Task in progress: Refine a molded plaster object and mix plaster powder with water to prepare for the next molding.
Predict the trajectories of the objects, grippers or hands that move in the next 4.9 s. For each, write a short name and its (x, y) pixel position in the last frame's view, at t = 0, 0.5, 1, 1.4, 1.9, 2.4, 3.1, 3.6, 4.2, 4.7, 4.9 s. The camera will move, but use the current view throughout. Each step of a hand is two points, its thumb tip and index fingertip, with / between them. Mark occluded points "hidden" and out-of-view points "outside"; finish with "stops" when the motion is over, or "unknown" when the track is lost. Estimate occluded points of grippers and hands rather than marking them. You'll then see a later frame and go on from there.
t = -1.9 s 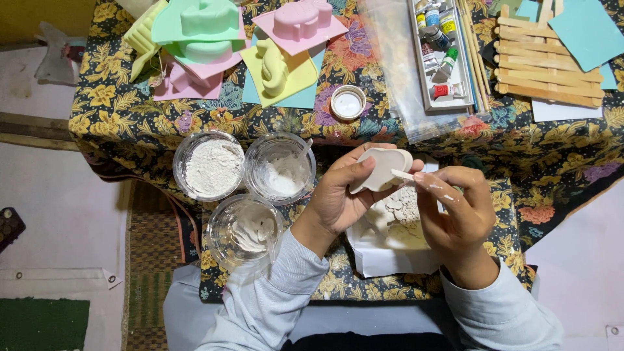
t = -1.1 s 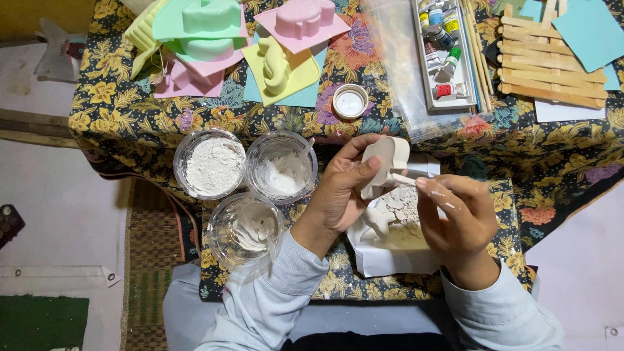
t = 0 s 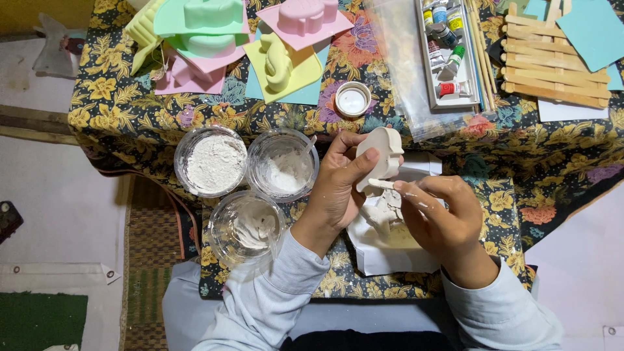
white plaster fish: (379, 156) (379, 155) (371, 157) (370, 155) (369, 153) (369, 153) (373, 154) (384, 147) (418, 167) (424, 142) outside
plaster-coated wooden stick: (387, 185) (383, 206) (418, 184) (409, 177) (403, 180) (399, 184) (455, 154) hidden hidden hidden hidden
left hand: (378, 149)/(370, 141) (375, 150)/(371, 135) (372, 150)/(367, 137) (371, 151)/(364, 132) (369, 148)/(363, 138) (368, 148)/(363, 142) (369, 155)/(358, 133) (380, 177)/(363, 104) (413, 188)/(407, 144) (419, 178)/(419, 171) (438, 214)/(443, 230)
right hand: (410, 185)/(399, 187) (410, 199)/(395, 202) (432, 185)/(432, 185) (423, 180)/(420, 178) (416, 183)/(413, 181) (407, 191)/(407, 182) (466, 160)/(463, 150) (401, 218)/(404, 195) (432, 204)/(425, 146) (430, 156)/(426, 130) (458, 8)/outside

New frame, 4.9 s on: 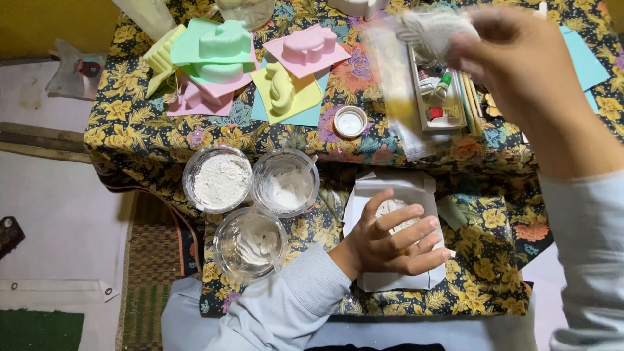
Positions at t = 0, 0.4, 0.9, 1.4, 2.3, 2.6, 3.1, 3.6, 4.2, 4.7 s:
white plaster fish: (437, 31) (359, 13) (359, 14) (351, 6) (364, 11) stops
pink silicone turtle mold: (307, 48) (307, 48) (307, 48) (307, 48) (230, 4) (202, 54) (214, 47) stops
left hand: (436, 233)/(441, 250) (422, 240)/(434, 248) (418, 239)/(434, 248) (425, 242)/(438, 248) (442, 251)/(441, 250) (436, 253)/(440, 255) (443, 253)/(441, 253) stops
right hand: (445, 48)/(449, 26) (363, 10)/(371, 16) (363, 10)/(372, 2) (338, 34)/outside (262, 24)/outside (234, 77)/(210, 35) (298, 97)/(294, 47) (318, 91)/(307, 52) (316, 44)/(296, 59) (312, 72)/(282, 74)

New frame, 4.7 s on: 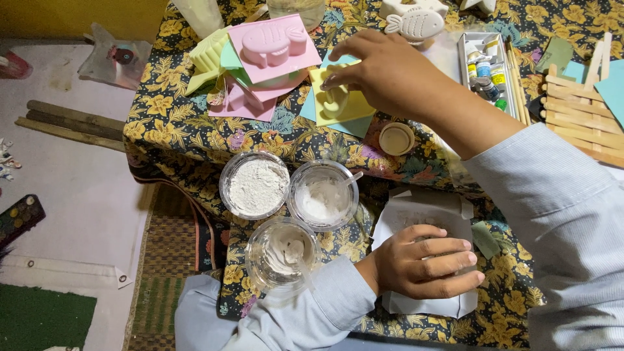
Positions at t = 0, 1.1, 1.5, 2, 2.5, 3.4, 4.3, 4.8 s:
yellow silicone seahorse mold: (340, 94) (344, 75) (353, 77) stops
light blue paper square: (341, 98) (347, 86) (355, 84) stops
white bottle cap: (396, 139) (396, 139) (402, 145) (430, 94) (425, 100) stops
white paper tray of plaster scraps: (427, 252) (427, 252) (427, 252) (427, 252) (426, 226) (498, 240) (510, 284) (510, 284)
clear plastic cup with plaster residue: (283, 253) (283, 253) (283, 253) (283, 253) (283, 253) (283, 253) (294, 281) (367, 321)
clear plastic spoon: (302, 267) (302, 267) (302, 267) (302, 267) (302, 267) (302, 267) (353, 303) (386, 326)
left hand: (480, 277)/(479, 277) (480, 275)/(480, 278) (473, 274)/(482, 277) (463, 256)/(468, 264) (393, 267)/(381, 235) (462, 240)/(450, 204) (330, 250)/(271, 229) (389, 266)/(347, 247)
right hand: (355, 77)/(324, 77) (362, 85)/(341, 40) (393, 157)/(395, 140) (420, 109)/(420, 60) (446, 239)/(451, 233) (539, 240)/(532, 229) (358, 275)/(359, 249) (406, 295)/(401, 291)

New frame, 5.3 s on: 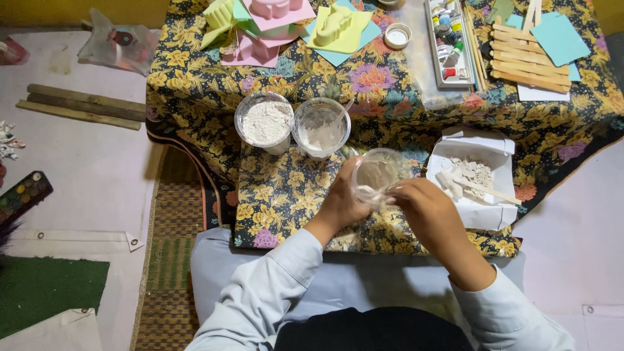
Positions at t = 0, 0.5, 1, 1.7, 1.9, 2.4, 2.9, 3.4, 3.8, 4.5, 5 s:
clear plastic cup with plaster residue: (378, 178) (395, 174) (397, 174) (387, 176) (384, 172) (386, 177) (389, 170) (386, 179) (391, 182) (395, 189) (394, 197)
clear plastic spoon: (384, 195) (396, 186) (405, 174) (401, 182) (385, 186) (394, 187) (410, 170) (395, 186) (405, 181) (394, 196) (389, 200)
left hand: (380, 201)/(368, 161) (376, 198)/(368, 161) (386, 206)/(375, 166) (381, 201)/(363, 162) (382, 200)/(364, 160) (374, 199)/(361, 176) (374, 192)/(359, 171) (386, 222)/(370, 168) (378, 209)/(372, 171) (374, 204)/(379, 172) (383, 199)/(380, 173)
right hand: (395, 195)/(392, 194) (403, 182)/(404, 182) (418, 169)/(418, 170) (414, 188)/(412, 188) (391, 193)/(390, 198) (404, 194)/(406, 195) (425, 193)/(424, 191) (421, 185)/(413, 192) (428, 202)/(425, 204) (405, 197)/(403, 198) (405, 201)/(402, 205)

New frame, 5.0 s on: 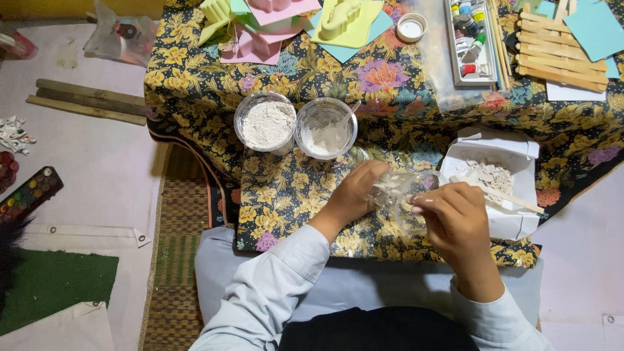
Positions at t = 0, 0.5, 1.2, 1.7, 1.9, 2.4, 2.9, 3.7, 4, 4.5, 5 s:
clear plastic cup with plaster residue: (408, 195) (412, 198) (408, 189) (406, 183) (406, 183) (405, 184) (411, 197) (503, 171) (524, 166) (519, 154) (413, 171)
clear plastic spoon: (403, 200) (412, 200) (403, 199) (403, 198) (399, 197) (417, 179) (421, 184) (573, 203) (573, 209) (552, 199) (553, 198)
left hand: (395, 194)/(393, 167) (393, 202)/(394, 165) (392, 201)/(387, 162) (392, 204)/(378, 172) (392, 201)/(378, 173) (388, 204)/(386, 161) (371, 162)/(391, 168) (507, 178)/(504, 141) (538, 200)/(538, 135) (474, 167)/(466, 128) (396, 207)/(371, 178)
right hand: (418, 198)/(415, 202) (428, 201)/(426, 202) (421, 204)/(417, 205) (423, 208)/(420, 215) (419, 210)/(417, 214) (441, 184)/(429, 185) (448, 191)/(439, 187) outside/(617, 201) outside/(609, 212) (604, 215)/(583, 214) outside/(615, 202)

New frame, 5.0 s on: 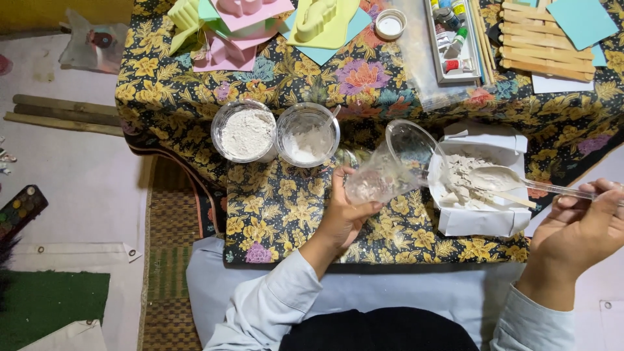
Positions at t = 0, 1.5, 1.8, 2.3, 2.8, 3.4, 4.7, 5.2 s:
clear plastic spoon: (536, 185) (446, 125) hidden hidden hidden hidden hidden hidden
clear plastic cup with white plaster: (308, 135) (308, 135) (308, 135) (308, 135) (308, 135) (308, 135) (351, 131) (350, 127)
clear plastic spoon: (329, 121) (329, 121) (329, 121) (329, 121) (329, 121) (338, 134) (364, 132) (372, 119)
left hand: (380, 205)/(354, 175) (331, 211)/(309, 203) (335, 185)/(293, 176) (344, 197)/(301, 180) (341, 200)/(297, 188) (355, 176)/(299, 151) (354, 145)/(322, 127) (362, 146)/(319, 127)
right hand: (617, 191)/(598, 187) (564, 95)/(544, 100) unknown

